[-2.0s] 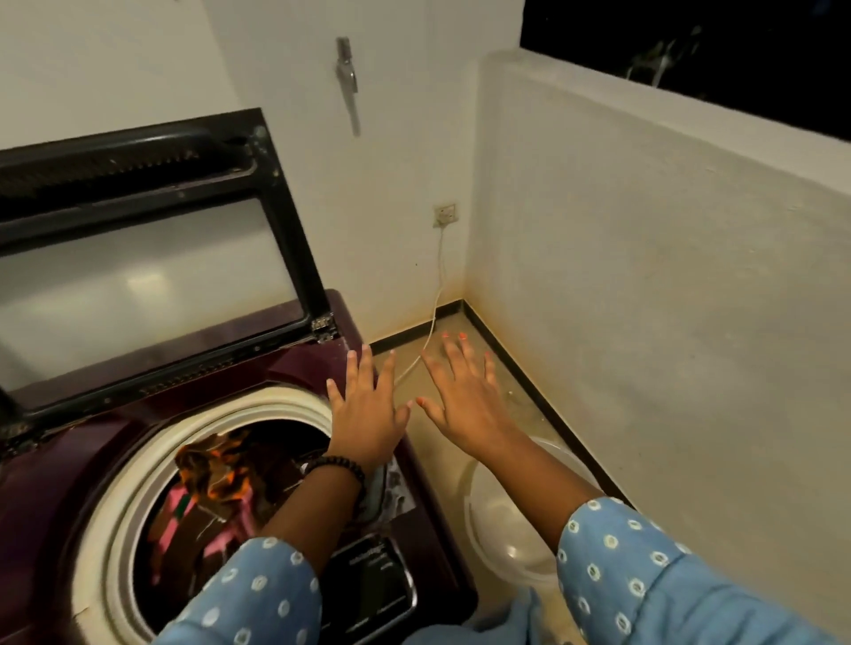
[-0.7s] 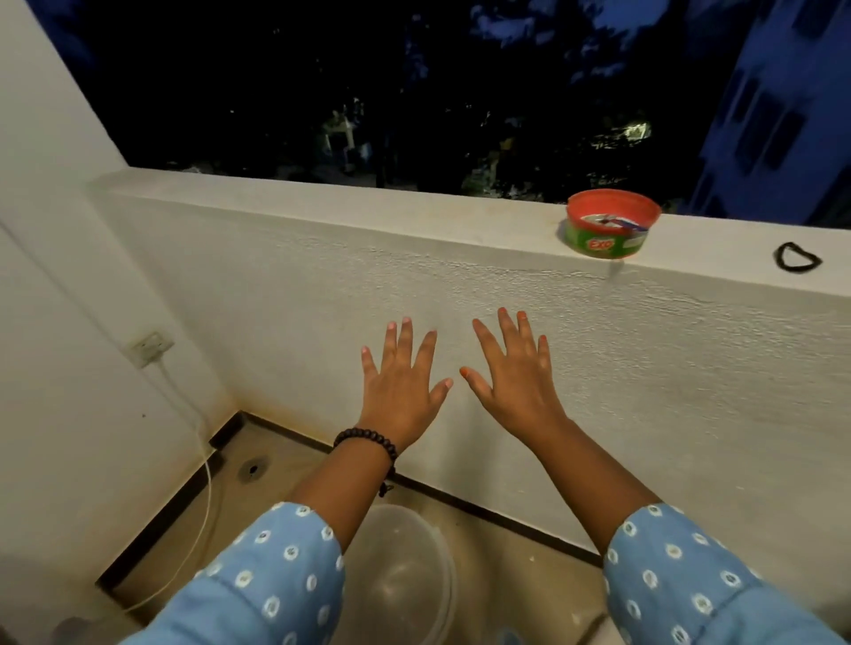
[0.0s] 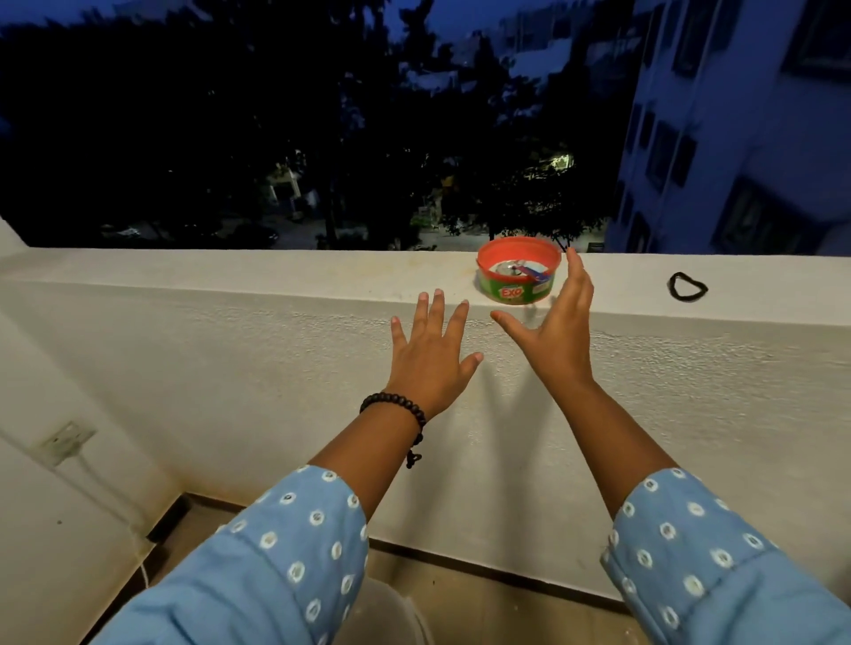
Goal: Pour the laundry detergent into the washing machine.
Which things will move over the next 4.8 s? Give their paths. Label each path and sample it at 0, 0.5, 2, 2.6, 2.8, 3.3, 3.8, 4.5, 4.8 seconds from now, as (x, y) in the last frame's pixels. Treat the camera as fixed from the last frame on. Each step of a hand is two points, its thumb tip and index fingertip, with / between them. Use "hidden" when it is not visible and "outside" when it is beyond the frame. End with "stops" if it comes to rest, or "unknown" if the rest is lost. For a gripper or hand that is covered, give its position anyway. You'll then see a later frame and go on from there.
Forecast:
red and green detergent tub: (519, 269) (515, 266) (202, 508) outside outside outside outside outside outside
metal spoon with blue handle: (521, 270) (521, 270) (222, 497) outside outside outside outside outside outside
left hand: (479, 348)/(461, 296) (483, 321)/(469, 266) (138, 513)/(191, 495) outside outside unknown
right hand: (493, 306)/(568, 251) (490, 276)/(567, 221) (260, 490)/(263, 474) outside outside outside outside outside outside

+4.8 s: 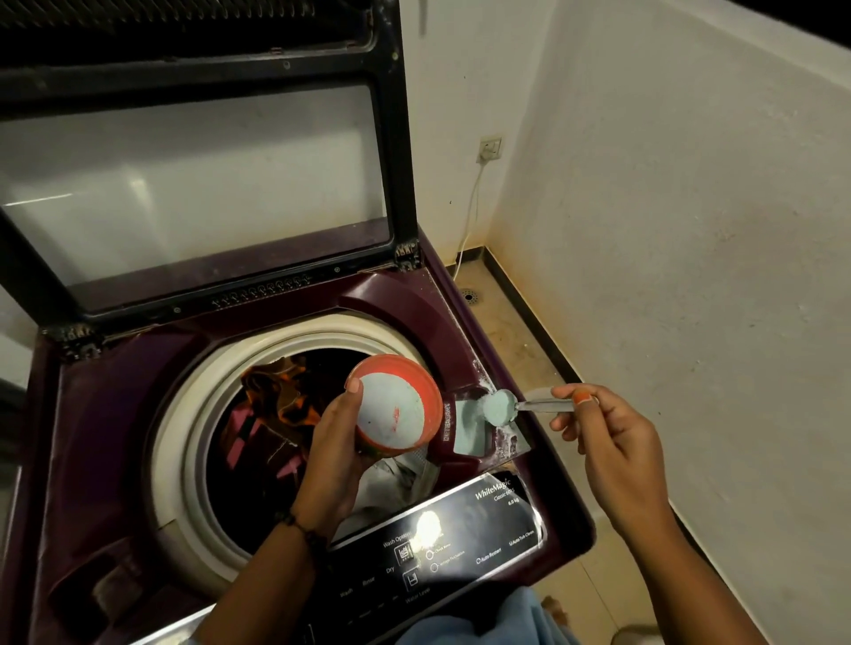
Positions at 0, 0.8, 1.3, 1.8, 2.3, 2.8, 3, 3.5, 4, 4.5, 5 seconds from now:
red and green detergent tub: (394, 406) (397, 410) (403, 410) (413, 412) (436, 417) (452, 428) (454, 431) (439, 417) (441, 419) stops
metal spoon with blue handle: (532, 406) (520, 409) (529, 398) (493, 386) (478, 412) (490, 446) (511, 436) (581, 415) (585, 410) (578, 405) (571, 413)
left hand: (355, 383)/(373, 380) (356, 389)/(375, 386) (364, 385)/(383, 386) (375, 385)/(392, 385) (398, 383)/(415, 384) (414, 391)/(434, 393) (415, 394)/(436, 396) (396, 389)/(415, 386) (399, 392)/(413, 387) (399, 387)/(416, 389) (404, 385)/(421, 387)
right hand: (581, 397)/(551, 392) (560, 393)/(533, 393) (560, 389)/(534, 390) (551, 386)/(522, 375) (513, 422)/(490, 406) (544, 422)/(512, 428) (573, 418)/(541, 422) (645, 399)/(612, 392) (620, 392)/(599, 388) (612, 387)/(584, 386) (597, 390)/(571, 389)

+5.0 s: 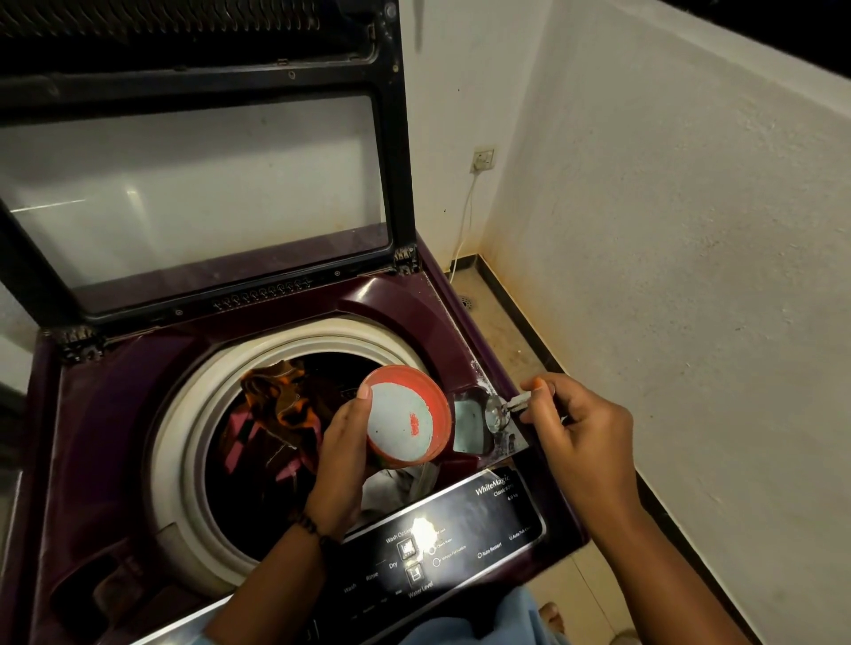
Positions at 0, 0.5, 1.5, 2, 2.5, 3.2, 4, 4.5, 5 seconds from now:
red and green detergent tub: (406, 416) (424, 419) (652, 358) outside outside outside outside outside outside
metal spoon with blue handle: (516, 404) (455, 419) outside stops
left hand: (365, 381)/(385, 385) (375, 380)/(413, 391) (587, 324)/(607, 334) (805, 279)/(801, 291) outside outside outside outside outside
right hand: (539, 382)/(516, 382) (505, 410)/(480, 406) (634, 418)/(658, 318) (808, 370)/outside outside outside outside outside outside

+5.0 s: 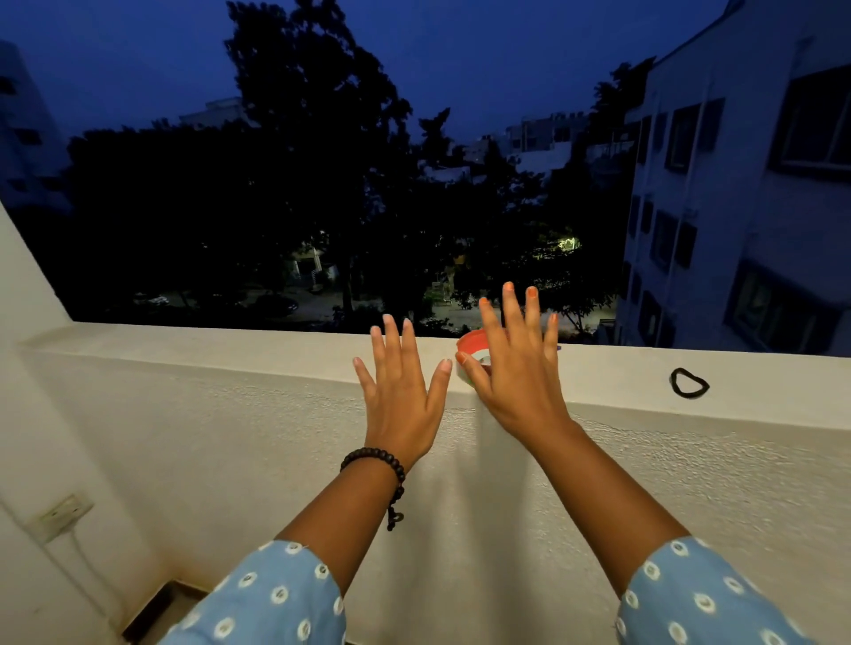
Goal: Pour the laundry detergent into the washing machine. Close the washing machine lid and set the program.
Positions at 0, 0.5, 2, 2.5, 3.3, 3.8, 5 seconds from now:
left hand: (447, 359)/(405, 319) (344, 438)/(300, 398) outside outside unknown
right hand: (461, 349)/(488, 296) (359, 429)/(383, 369) outside outside unknown

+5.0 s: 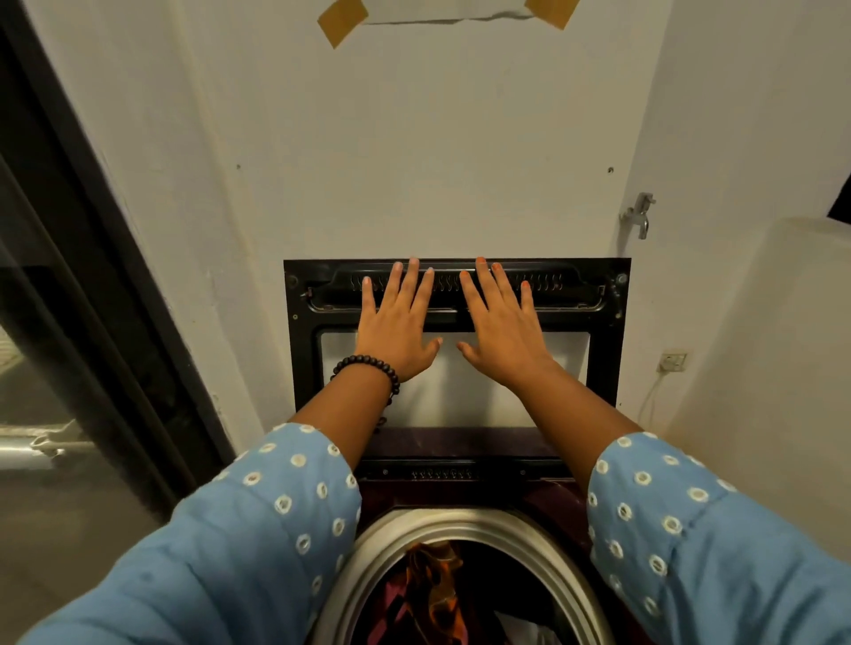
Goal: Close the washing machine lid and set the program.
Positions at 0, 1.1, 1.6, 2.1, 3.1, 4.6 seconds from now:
maroon washing machine lid with glass window: (455, 370) (460, 382) (463, 397) (471, 438) (465, 511) (466, 548)
left hand: (443, 332)/(426, 264) (450, 318)/(432, 262) (472, 388)/(433, 311) (467, 437)/(425, 387) outside outside
right hand: (457, 338)/(468, 267) (480, 326)/(488, 290) (463, 356)/(482, 307) (470, 442)/(503, 406) outside/(509, 629) outside

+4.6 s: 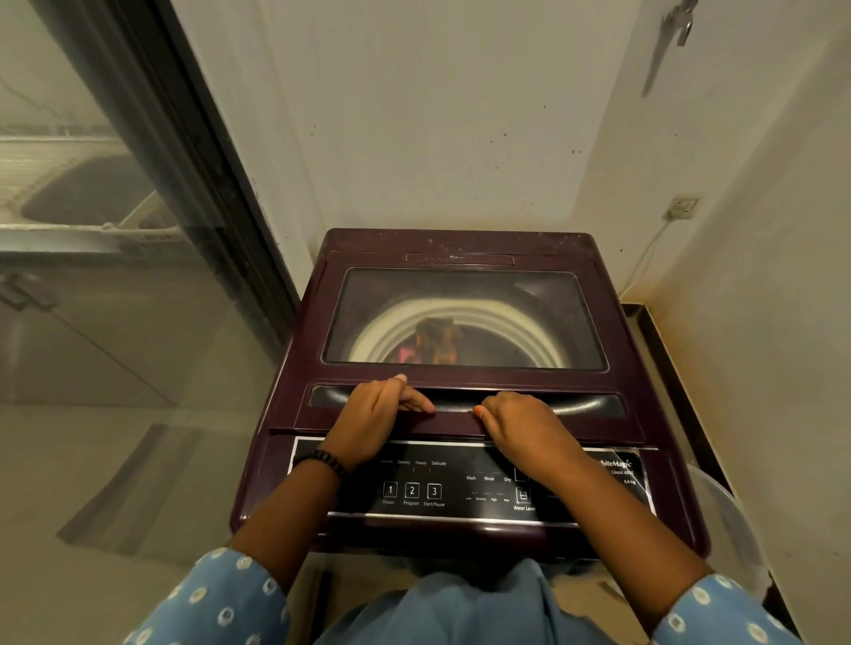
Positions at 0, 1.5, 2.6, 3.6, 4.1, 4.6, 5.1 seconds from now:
left hand: (398, 374)/(434, 409) (390, 408)/(429, 424) (350, 437)/(391, 459) (352, 438)/(391, 461) (353, 437)/(391, 459) (328, 425)/(364, 444) (325, 426)/(364, 443)
right hand: (475, 404)/(486, 420) (487, 421)/(483, 427) (378, 535)/(406, 421) (365, 507)/(408, 419) (364, 505)/(407, 418) (353, 512)/(378, 414) (355, 514)/(377, 417)

